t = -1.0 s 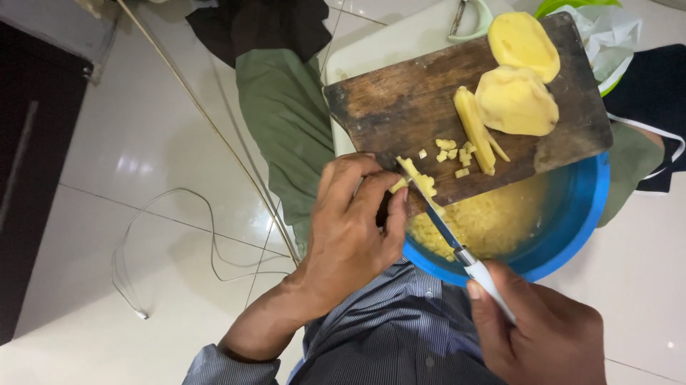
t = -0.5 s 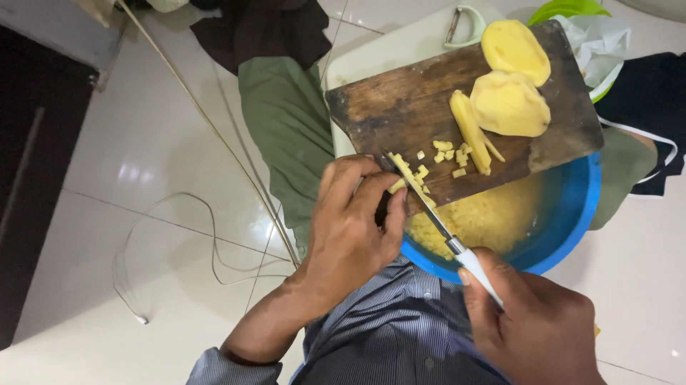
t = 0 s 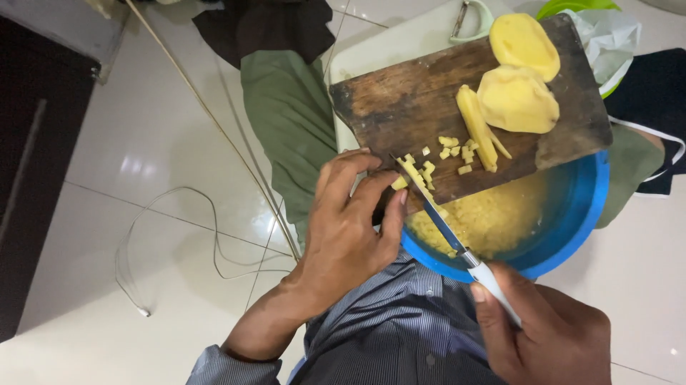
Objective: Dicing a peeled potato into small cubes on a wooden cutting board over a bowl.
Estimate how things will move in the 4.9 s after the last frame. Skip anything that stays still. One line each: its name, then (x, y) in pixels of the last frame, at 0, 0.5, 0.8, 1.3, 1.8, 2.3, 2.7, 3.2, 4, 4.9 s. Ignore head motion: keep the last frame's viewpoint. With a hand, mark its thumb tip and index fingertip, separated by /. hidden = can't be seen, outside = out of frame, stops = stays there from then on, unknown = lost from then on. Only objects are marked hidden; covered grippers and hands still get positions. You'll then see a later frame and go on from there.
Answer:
white-handled knife: (465, 256) (451, 247) (470, 249) (464, 253) (519, 254) (528, 212) (519, 197) (617, 250) (567, 194) (554, 221)
long bunch of potato strips: (478, 128) (478, 128) (478, 128) (478, 128) (478, 128) (478, 128) (478, 128) (478, 128) (461, 102) (466, 102)
left hand: (401, 194)/(396, 176) (399, 195)/(397, 179) (401, 195)/(394, 173) (392, 197)/(390, 181) (394, 195)/(394, 178) (408, 195)/(420, 140) (409, 198)/(419, 146) (413, 198)/(430, 131) (420, 189)/(456, 126) (444, 218)/(454, 190)
right hand: (491, 296)/(487, 269) (475, 288)/(477, 260) (497, 291)/(496, 263) (490, 293)/(489, 263) (563, 302)/(545, 259) (556, 241)/(545, 200) (550, 223)/(547, 191) (658, 289)/(657, 272) (598, 230)/(604, 201) (599, 252)/(596, 218)

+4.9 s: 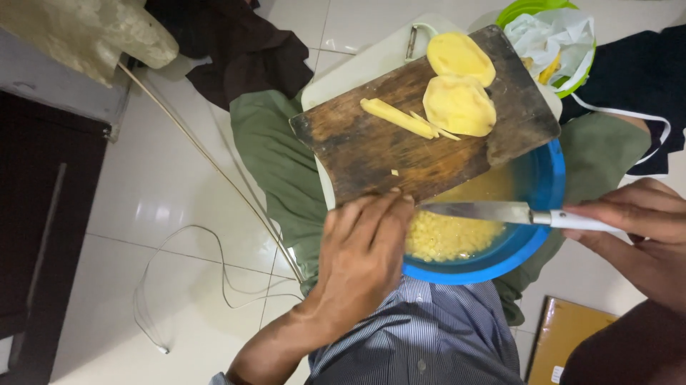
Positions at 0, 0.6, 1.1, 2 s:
white-handled knife: (527, 215) (512, 187) (585, 242) (565, 264)
long bunch of potato strips: (401, 119) (401, 119) (410, 136) (425, 155)
left hand: (405, 224)/(407, 197) (419, 240)/(431, 226) (384, 148)/(403, 108) (410, 168)/(425, 141)
right hand: (574, 240)/(564, 207) (548, 212)/(543, 180) (610, 269)/(600, 242) (605, 291)/(598, 264)

